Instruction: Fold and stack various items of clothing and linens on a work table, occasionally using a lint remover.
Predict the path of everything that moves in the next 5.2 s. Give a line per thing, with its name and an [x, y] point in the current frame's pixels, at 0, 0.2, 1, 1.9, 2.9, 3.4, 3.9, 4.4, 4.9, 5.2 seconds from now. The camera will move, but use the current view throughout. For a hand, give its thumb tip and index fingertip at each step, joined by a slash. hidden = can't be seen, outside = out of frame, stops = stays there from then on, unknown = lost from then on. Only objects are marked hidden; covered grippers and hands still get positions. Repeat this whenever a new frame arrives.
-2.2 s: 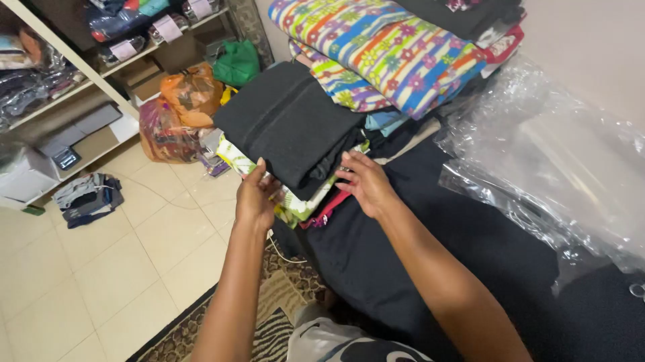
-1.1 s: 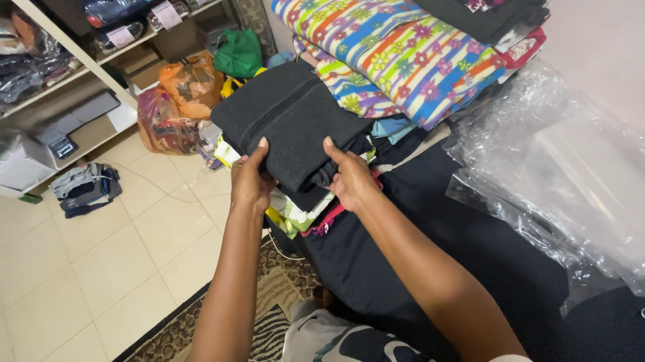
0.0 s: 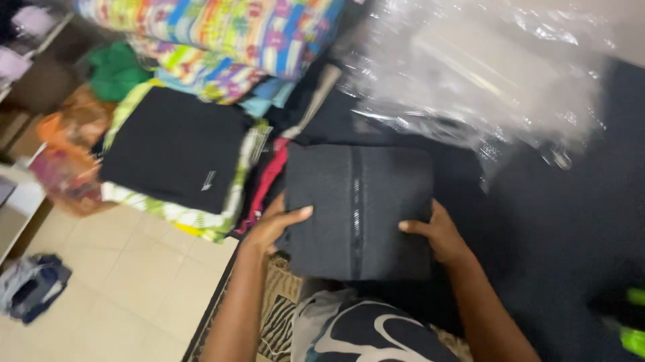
dark grey folded zip garment: [360, 211] [421, 225] [475, 226] [443, 212] [458, 213] stops
black spray bottle: [620, 305] [620, 305] [620, 305] [620, 305] [620, 305] [620, 305] [620, 305] outside [532, 295] [533, 303]
left hand: [308, 210]/[293, 185] [378, 208]/[367, 184] [418, 223]/[410, 217] [408, 179]/[391, 148] [466, 201]/[459, 168] [470, 215]/[469, 183] [472, 213]/[462, 180] [467, 215]/[460, 181] [467, 285]/[477, 231] [446, 284]/[484, 249]
right hand: [399, 230]/[406, 201] [451, 248]/[465, 226] [519, 226]/[551, 202] [482, 249]/[495, 226] [500, 218]/[525, 199] [478, 218]/[497, 195] outside outside [526, 275]/[543, 259] [534, 272]/[541, 270]

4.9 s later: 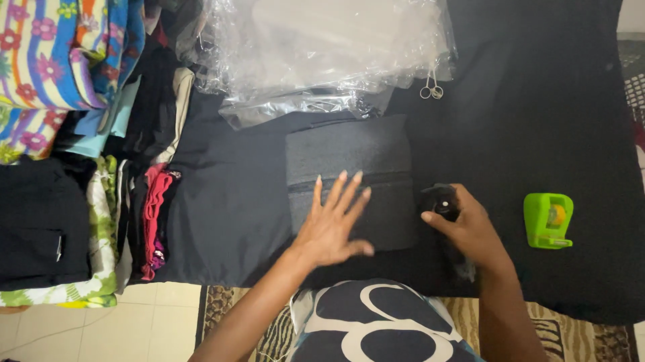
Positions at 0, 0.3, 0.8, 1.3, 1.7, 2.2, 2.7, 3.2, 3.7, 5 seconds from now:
dark grey folded zip garment: [351, 184] [351, 184] [346, 175] [337, 172] [338, 172] [344, 179] [346, 184] [350, 189] [350, 192] [351, 183]
black spray bottle: [448, 226] [452, 234] [448, 252] [393, 222] [399, 218] [421, 230] [438, 191] [385, 107] [406, 119] [543, 191]
left hand: [373, 251]/[368, 194] [364, 253]/[383, 207] [359, 216]/[366, 175] [324, 191]/[324, 176] [336, 215]/[345, 180] [351, 241]/[369, 201] [351, 201]/[343, 176] [315, 154]/[299, 134] [307, 142]/[293, 140] [297, 153]/[288, 143]
right hand: [425, 218]/[436, 196] [431, 212]/[437, 207] [422, 232]/[418, 221] [362, 195]/[362, 199] [380, 178]/[376, 181] [394, 192]/[395, 199] [395, 158]/[399, 160] [332, 126]/[347, 119] [351, 131]/[370, 121] [580, 183]/outside

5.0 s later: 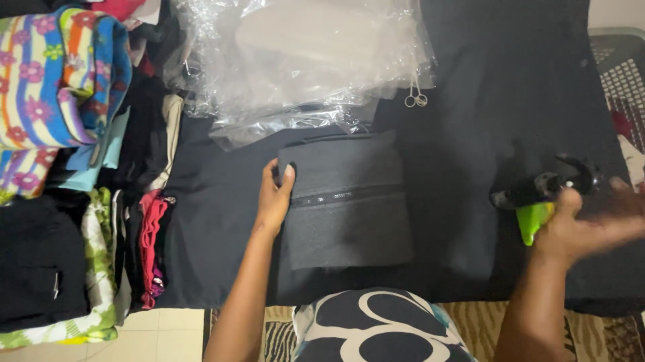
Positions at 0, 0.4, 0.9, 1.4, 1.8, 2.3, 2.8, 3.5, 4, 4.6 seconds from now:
dark grey folded zip garment: [346, 199] [348, 201] [346, 203] [344, 205] [343, 208] [346, 204] [342, 206] [329, 202] stops
left hand: [291, 172]/[282, 162] [306, 169]/[282, 146] [298, 157]/[275, 149] [290, 156]/[276, 152] [298, 206]/[287, 196] [306, 203]/[284, 193] [297, 155]/[290, 154] [309, 192]/[295, 166] [313, 203]/[290, 174] [85, 240]/[56, 235]
right hand: [569, 186]/[643, 189] [354, 184]/[364, 150] [382, 142]/[396, 132] [389, 143]/[395, 135] [381, 201]/[385, 187] [386, 197]/[396, 186] [393, 149]/[401, 145] [371, 168]/[380, 140] [336, 193]/[349, 158] [226, 204]/[221, 182]

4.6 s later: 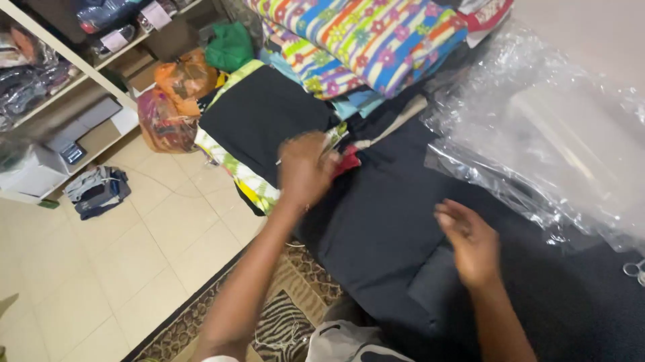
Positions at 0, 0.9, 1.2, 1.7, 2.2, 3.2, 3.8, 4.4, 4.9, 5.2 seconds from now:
black folded garment with white tag: [264, 119] [275, 138] [264, 120] [356, 155] [516, 296] [501, 307] stops
left hand: [339, 157]/[330, 139] [245, 107]/[236, 99] [230, 92]/[224, 64] [384, 141]/[406, 112] [475, 249]/[473, 211] [532, 269]/[528, 238] [534, 292]/[545, 259] [495, 261]/[488, 232] [507, 314]/[507, 267] [504, 312]/[500, 264]
right hand: [440, 221]/[447, 203] [312, 155]/[329, 157] [312, 156]/[313, 153] [372, 195]/[369, 196] [568, 361]/[588, 335] [605, 307]/[604, 317] [509, 289]/[543, 264] [566, 311]/[598, 301] [534, 331]/[574, 317] outside

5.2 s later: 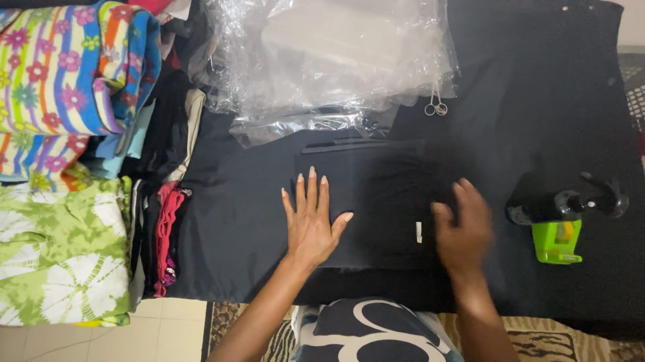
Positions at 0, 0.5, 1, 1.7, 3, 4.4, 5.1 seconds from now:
black spray bottle: [564, 206] [566, 206] [555, 216] [459, 250] [394, 130] [559, 154] [562, 156]
left hand: [351, 215]/[324, 182] [391, 271]/[396, 230] [375, 227]/[387, 214] [374, 236]/[387, 222] [327, 162]/[328, 160] [426, 202]/[415, 162] [441, 255]/[440, 203]
right hand: [434, 204]/[455, 187] [593, 201]/[637, 188] [570, 192]/[584, 180] [436, 224]/[429, 219] [335, 144]/[346, 139] [616, 115]/[600, 116] [580, 144]/[642, 124]

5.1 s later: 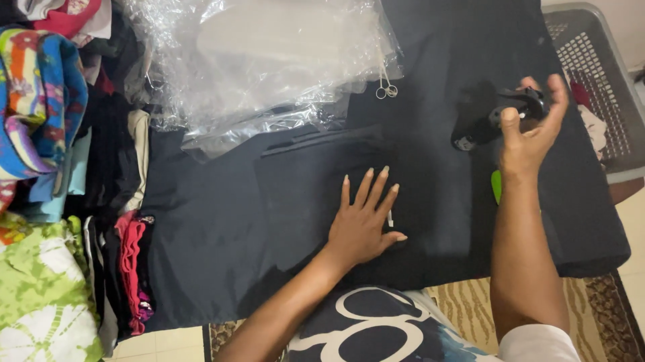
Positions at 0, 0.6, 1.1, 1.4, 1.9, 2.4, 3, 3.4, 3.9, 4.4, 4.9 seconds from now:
black folded garment with white tag: [328, 206] [328, 206] [311, 216] [294, 215] [190, 291] stops
green and white tie-dye garment: outside outside outside outside outside [48, 296] [21, 318] [1, 324] [19, 327] outside [210, 218]
black spray bottle: [494, 121] [445, 144] stops
left hand: [405, 236]/[395, 186] [314, 206]/[286, 175] [249, 202]/[239, 200] [249, 203]/[230, 196] [100, 277]/[94, 262] outside outside outside outside outside [35, 232]/[67, 160]
right hand: [506, 106]/[555, 79] [340, 198]/[351, 165] [351, 184]/[380, 161] [342, 191]/[355, 176] [277, 176]/[276, 158] [107, 278]/[122, 254] [81, 288]/[90, 271] [2, 318]/[19, 294] [94, 299]/[106, 281] [116, 274]/[102, 263] [336, 197]/[330, 167]

